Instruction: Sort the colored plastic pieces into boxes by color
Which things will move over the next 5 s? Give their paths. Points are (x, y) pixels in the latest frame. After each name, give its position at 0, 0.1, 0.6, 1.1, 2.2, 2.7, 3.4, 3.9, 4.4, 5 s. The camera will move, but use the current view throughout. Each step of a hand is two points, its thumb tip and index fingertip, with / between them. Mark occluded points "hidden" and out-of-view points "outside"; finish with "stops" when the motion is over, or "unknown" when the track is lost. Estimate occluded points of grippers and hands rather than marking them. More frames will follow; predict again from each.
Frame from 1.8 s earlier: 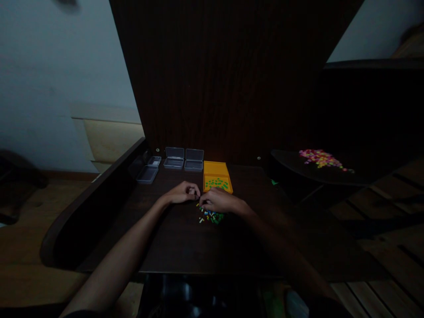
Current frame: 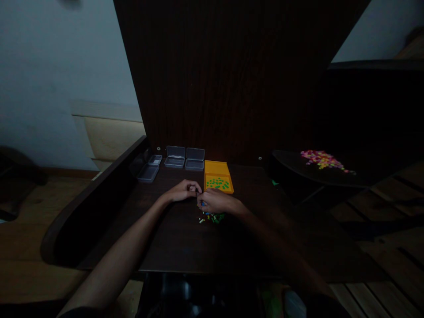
small green plastic piece: (199, 206) (200, 204) (210, 178) (215, 177) hidden hidden hidden hidden hidden hidden
small green plastic piece: hidden hidden hidden hidden hidden (221, 212) (229, 195) (227, 179) (225, 179) hidden
small green plastic piece: hidden hidden hidden hidden hidden (218, 213) (216, 201) (207, 190) (206, 186) (211, 188)
left hand: (198, 197)/(200, 194) (199, 196)/(201, 194) (200, 194)/(201, 193) (199, 194)/(201, 193) (218, 218)/(219, 219) (218, 217)/(217, 218) (216, 204)/(216, 205) (207, 190)/(208, 193) (207, 186)/(206, 189) (212, 188)/(207, 192)
right hand: (204, 207)/(201, 209) (205, 205)/(202, 207) (211, 177)/(209, 178) (217, 176)/(213, 176) (225, 216)/(220, 215) (224, 217)/(221, 215) (230, 197)/(229, 197) (228, 180)/(225, 179) (226, 179)/(222, 177) (212, 191)/(207, 188)

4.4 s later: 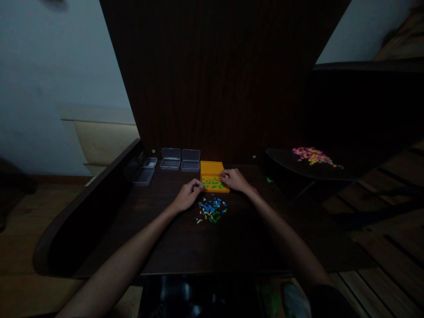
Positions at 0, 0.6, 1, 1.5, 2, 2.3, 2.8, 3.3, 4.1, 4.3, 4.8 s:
small green plastic piece: (203, 186) (207, 188) (222, 178) (222, 180) hidden hidden hidden hidden hidden hidden hidden
small green plastic piece: hidden hidden hidden hidden hidden hidden hidden hidden (226, 208) (226, 208) (227, 181)
right hand: (222, 179)/(218, 177) (209, 191)/(204, 188) (223, 180)/(220, 178) (222, 183)/(221, 181) (224, 179)/(222, 180) (225, 182)/(220, 182) (227, 182)/(222, 183) (227, 183)/(220, 181) (229, 212)/(226, 212) (229, 211)/(226, 212) (229, 182)/(227, 184)

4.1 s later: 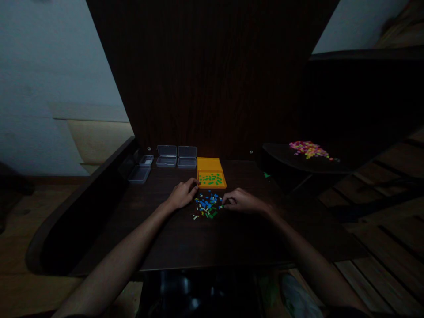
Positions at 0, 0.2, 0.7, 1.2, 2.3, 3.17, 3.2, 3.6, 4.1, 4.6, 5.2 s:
small green plastic piece: (223, 204) (223, 204) (224, 177) (221, 175) hidden hidden hidden hidden hidden hidden hidden
right hand: (226, 207)/(223, 207) (226, 207)/(223, 208) (226, 178)/(224, 180) (223, 174)/(223, 177) (227, 178)/(222, 179) (220, 214)/(214, 212) (220, 214)/(215, 212) (219, 213)/(215, 212) (219, 212)/(216, 211) stops

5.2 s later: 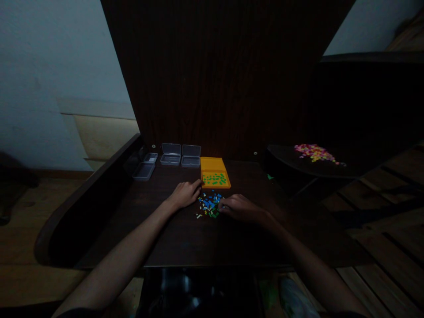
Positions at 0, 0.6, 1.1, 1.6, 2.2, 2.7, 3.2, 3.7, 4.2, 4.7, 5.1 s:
small green plastic piece: (219, 207) (210, 172) (209, 173) hidden hidden hidden hidden hidden hidden hidden hidden
right hand: (221, 209)/(221, 212) (211, 173)/(210, 174) (210, 174)/(207, 175) (220, 180)/(214, 179) (219, 220)/(216, 217) (216, 222)/(214, 217) (218, 215)/(217, 216) (224, 213)/(223, 213) (224, 220)/(221, 219) (228, 221)/(221, 213) (227, 219)/(226, 217)

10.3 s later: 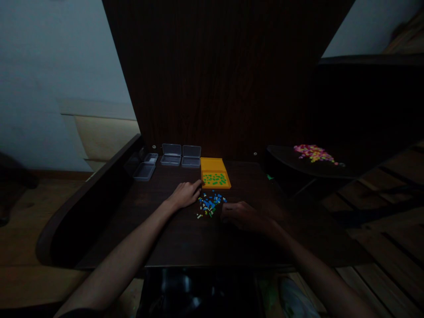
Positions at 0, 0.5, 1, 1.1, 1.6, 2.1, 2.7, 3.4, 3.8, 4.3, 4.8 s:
bunch of dark green plastic pieces: (222, 214) (221, 213) (219, 181) (217, 180) (214, 181) (218, 181) hidden hidden hidden hidden hidden
small green plastic piece: hidden hidden hidden hidden hidden hidden hidden hidden (215, 205) (216, 198) (221, 178)
right hand: (226, 219)/(223, 223) (225, 218)/(221, 220) (219, 182)/(217, 183) (219, 182)/(217, 184) (215, 183)/(212, 184) (219, 182)/(216, 182) (221, 183)/(216, 184) (216, 205)/(213, 205) (221, 208)/(215, 212) (219, 201)/(217, 201) (221, 179)/(221, 181)

